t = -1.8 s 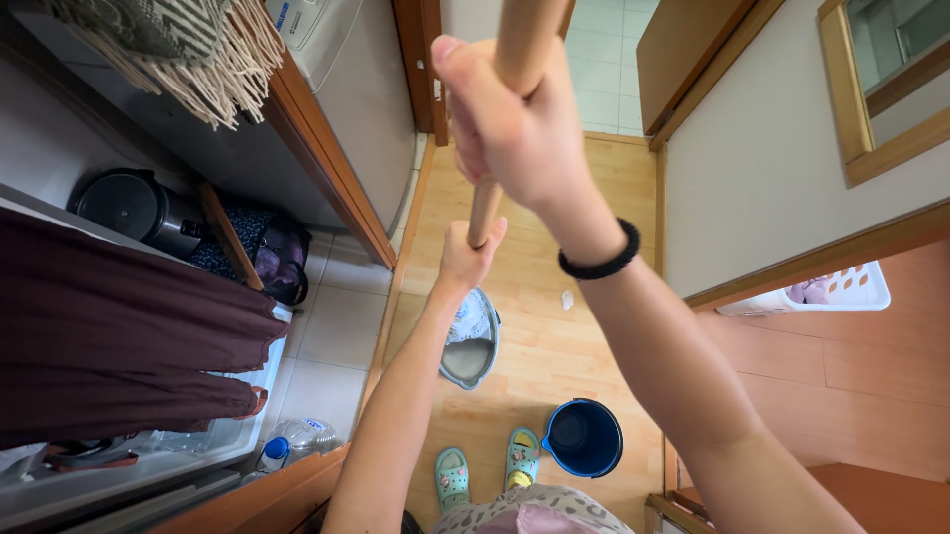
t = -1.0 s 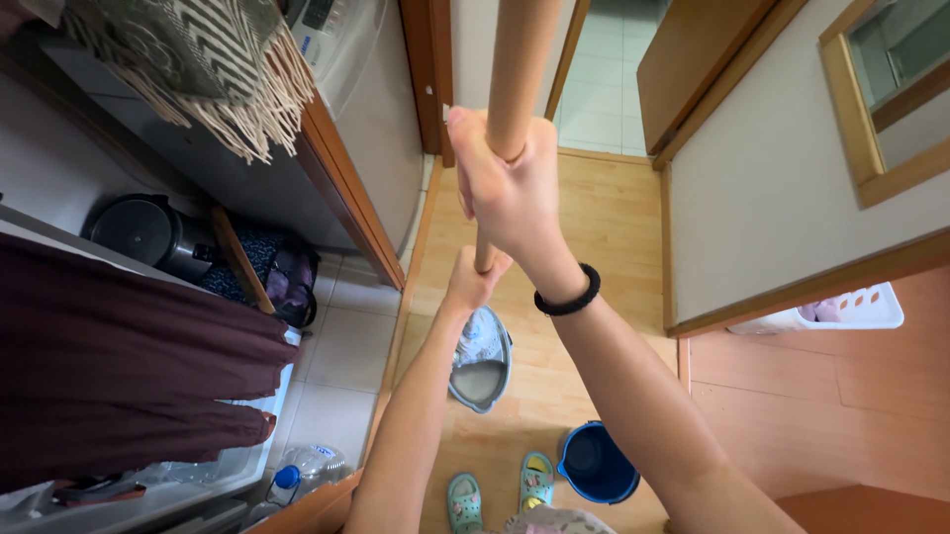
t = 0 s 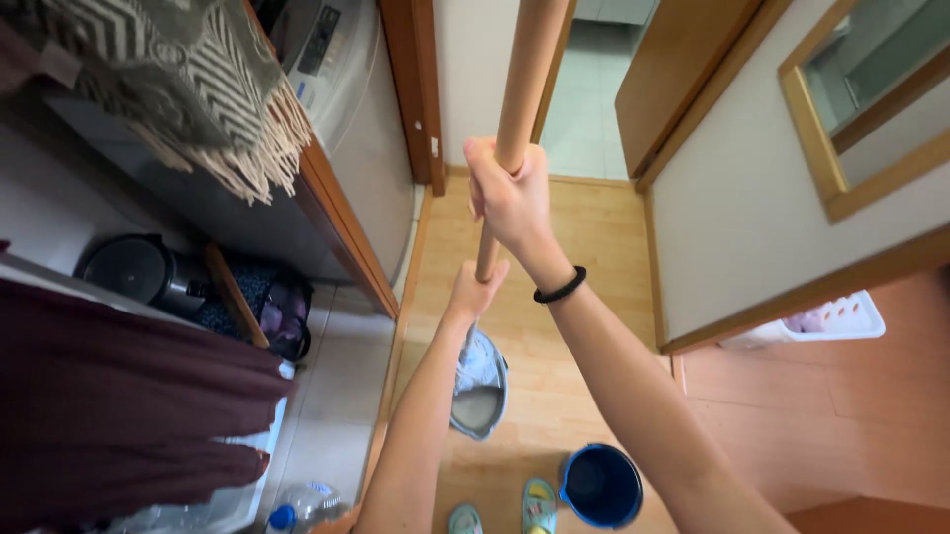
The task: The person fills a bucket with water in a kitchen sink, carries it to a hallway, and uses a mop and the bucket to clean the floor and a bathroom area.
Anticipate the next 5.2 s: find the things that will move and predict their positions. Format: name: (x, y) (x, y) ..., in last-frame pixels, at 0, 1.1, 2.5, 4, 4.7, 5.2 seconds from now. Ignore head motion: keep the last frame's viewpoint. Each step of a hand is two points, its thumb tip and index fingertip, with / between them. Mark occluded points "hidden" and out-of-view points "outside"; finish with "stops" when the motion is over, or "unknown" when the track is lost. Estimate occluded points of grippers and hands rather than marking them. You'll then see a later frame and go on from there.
mop with long tan and silver handle: (487, 255) (524, 244) (534, 225) (520, 253) (507, 241) (509, 197)
left hand: (508, 260)/(494, 282) (534, 221)/(533, 246) (535, 234)/(539, 245) (520, 234)/(530, 246) (498, 218)/(500, 238) (527, 188)/(528, 195)
right hand: (472, 136)/(486, 183) (528, 42)/(542, 113) (568, 17)/(594, 89) (549, 64)/(585, 120) (531, 38)/(528, 98) (527, 26)/(559, 84)

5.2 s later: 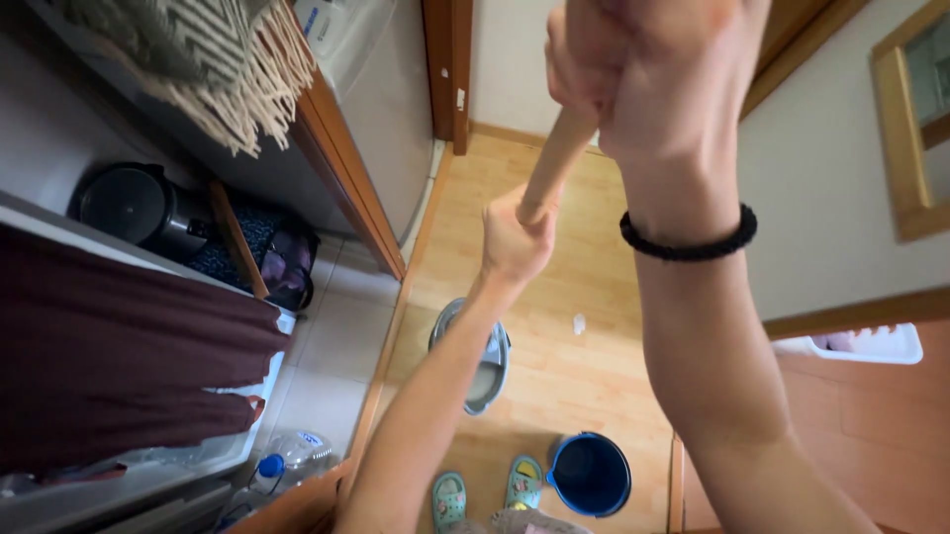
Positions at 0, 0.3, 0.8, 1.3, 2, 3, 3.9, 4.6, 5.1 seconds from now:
mop with long tan and silver handle: (536, 203) (541, 176) (499, 166) (442, 228) (375, 335) (309, 297) (274, 280) (268, 294) (267, 300)
left hand: (559, 184)/(558, 192) (562, 156)/(557, 167) (524, 147)/(517, 184) (472, 211)/(473, 241) (457, 298)/(459, 308) (399, 288)/(394, 286) (360, 280)/(344, 281) (352, 282)/(326, 300) (344, 296)/(318, 309)
right hand: outside/(638, 66) outside/(619, 8) outside/(515, 4) (561, 211)/(554, 206) (531, 394)/(532, 397) (457, 392)/(454, 393) (430, 324)/(432, 319) (443, 329)/(442, 326) (461, 347)/(459, 343)

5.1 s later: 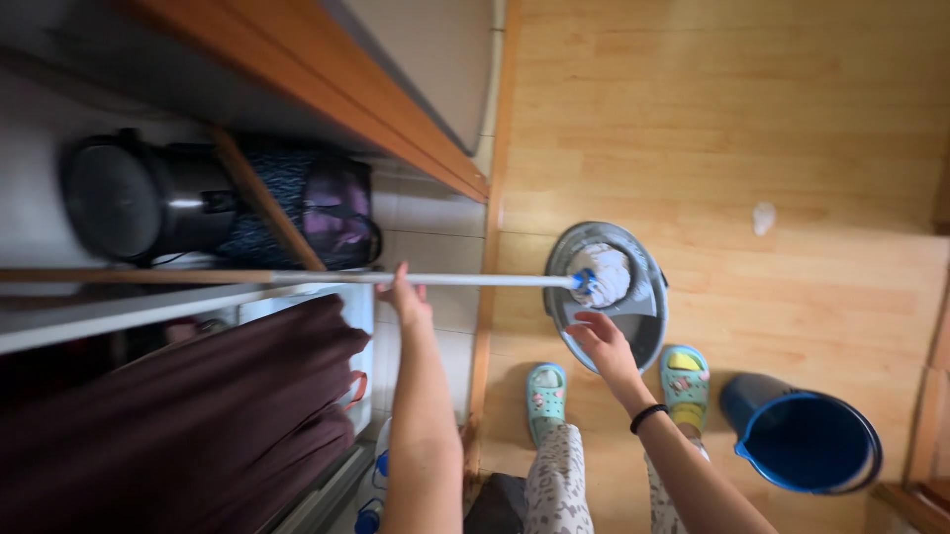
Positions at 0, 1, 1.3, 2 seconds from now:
mop with long tan and silver handle: (319, 277) (409, 258) stops
blue plastic bucket: (803, 438) (803, 438) (803, 438) outside
left hand: (404, 265)/(378, 282) (689, 423)/(694, 429) (719, 417)/(721, 420) outside
right hand: (580, 327)/(575, 316) (761, 521)/(750, 515) (720, 464)/(713, 472) outside

